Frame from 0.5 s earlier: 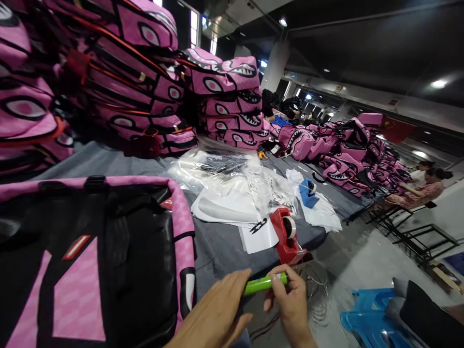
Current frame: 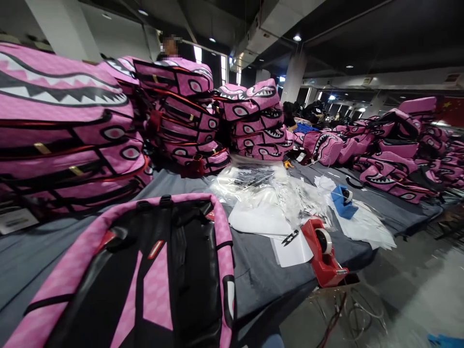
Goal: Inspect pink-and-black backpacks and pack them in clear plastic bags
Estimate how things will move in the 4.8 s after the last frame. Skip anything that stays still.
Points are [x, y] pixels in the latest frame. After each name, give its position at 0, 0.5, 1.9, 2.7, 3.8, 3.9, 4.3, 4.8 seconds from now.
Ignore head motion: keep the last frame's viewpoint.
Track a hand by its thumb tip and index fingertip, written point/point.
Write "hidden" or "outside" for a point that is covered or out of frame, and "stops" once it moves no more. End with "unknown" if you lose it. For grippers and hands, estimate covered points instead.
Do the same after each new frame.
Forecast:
green lighter: [282, 301] [261, 300] [223, 231] [223, 233] [226, 234] [227, 232] [225, 233] [236, 226]
left hand: [203, 266]/[212, 252] [193, 272]/[202, 259] [196, 244]/[209, 237] [198, 242]/[209, 238] [198, 242]/[211, 237] [198, 242]/[211, 238] [198, 243]/[210, 238] [196, 239]/[208, 231]

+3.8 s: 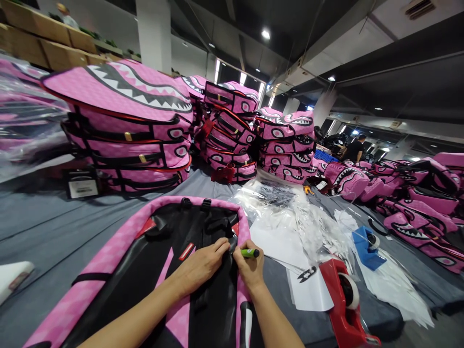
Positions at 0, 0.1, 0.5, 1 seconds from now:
green lighter: [248, 253] [250, 251] [247, 251] [261, 248]
right hand: [237, 246]/[240, 256] [235, 246]/[239, 256] [234, 246]/[236, 255] [248, 239]/[249, 247]

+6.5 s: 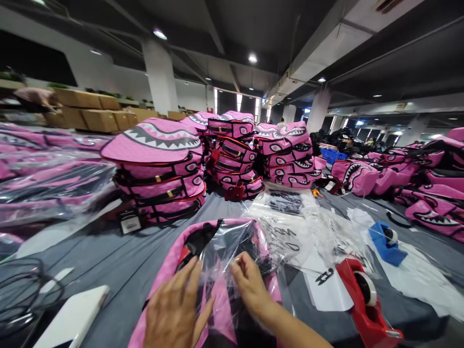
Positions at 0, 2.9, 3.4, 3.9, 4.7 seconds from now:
pink-and-black backpack: [214, 285] [214, 285] [213, 267] [218, 253] [218, 253]
clear plastic bag: [232, 276] [209, 292] [209, 283] [207, 283] [210, 278]
left hand: [204, 289]/[198, 262] [185, 241]/[200, 228] unknown

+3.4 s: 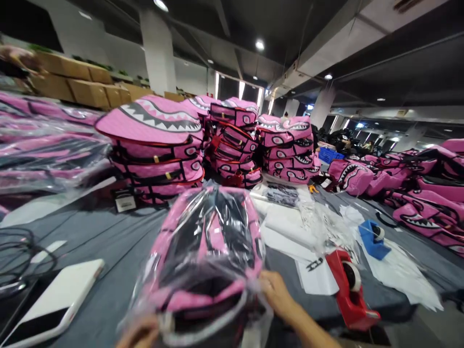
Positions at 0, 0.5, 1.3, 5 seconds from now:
pink-and-black backpack: [209, 251] [215, 238] [215, 238] [220, 243]
clear plastic bag: [204, 266] [200, 267] [202, 262] [224, 279]
right hand: [257, 277]/[258, 281] [259, 292]/[263, 297] [273, 343]/[264, 344] [290, 285]/[295, 300]

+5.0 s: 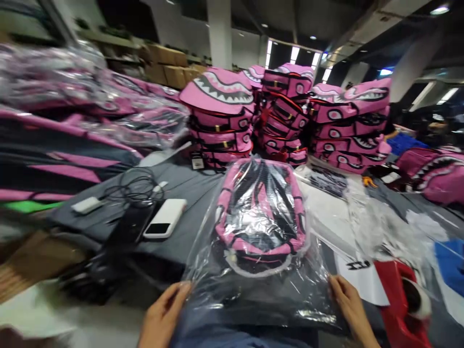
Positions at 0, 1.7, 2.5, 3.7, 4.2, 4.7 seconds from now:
clear plastic bag: [261, 242] [251, 230] [250, 227] [276, 212] [276, 212] [251, 214]
strip of clear tape: hidden hidden hidden outside [426, 335] [345, 301]
left hand: [189, 287]/[187, 287] [189, 248]/[192, 248] [248, 260]/[245, 262] unknown
right hand: [325, 271]/[327, 286] [329, 251]/[323, 253] [335, 252]/[327, 254] outside [434, 338]/outside [345, 294]/[338, 306]

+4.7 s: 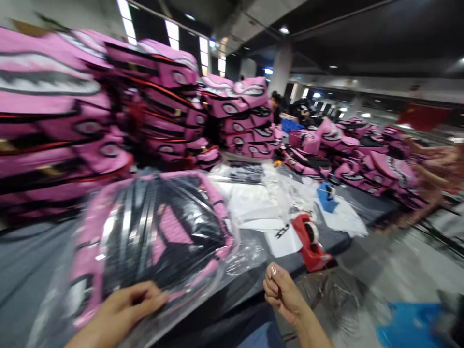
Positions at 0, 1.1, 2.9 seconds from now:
clear plastic bag: [152, 253] [163, 255] [166, 251]
left hand: [175, 288]/[152, 312] [122, 339]/[121, 328] [86, 338]/[98, 326]
right hand: [270, 265]/[270, 277] [206, 307]/[186, 286] [192, 311]/[207, 308]

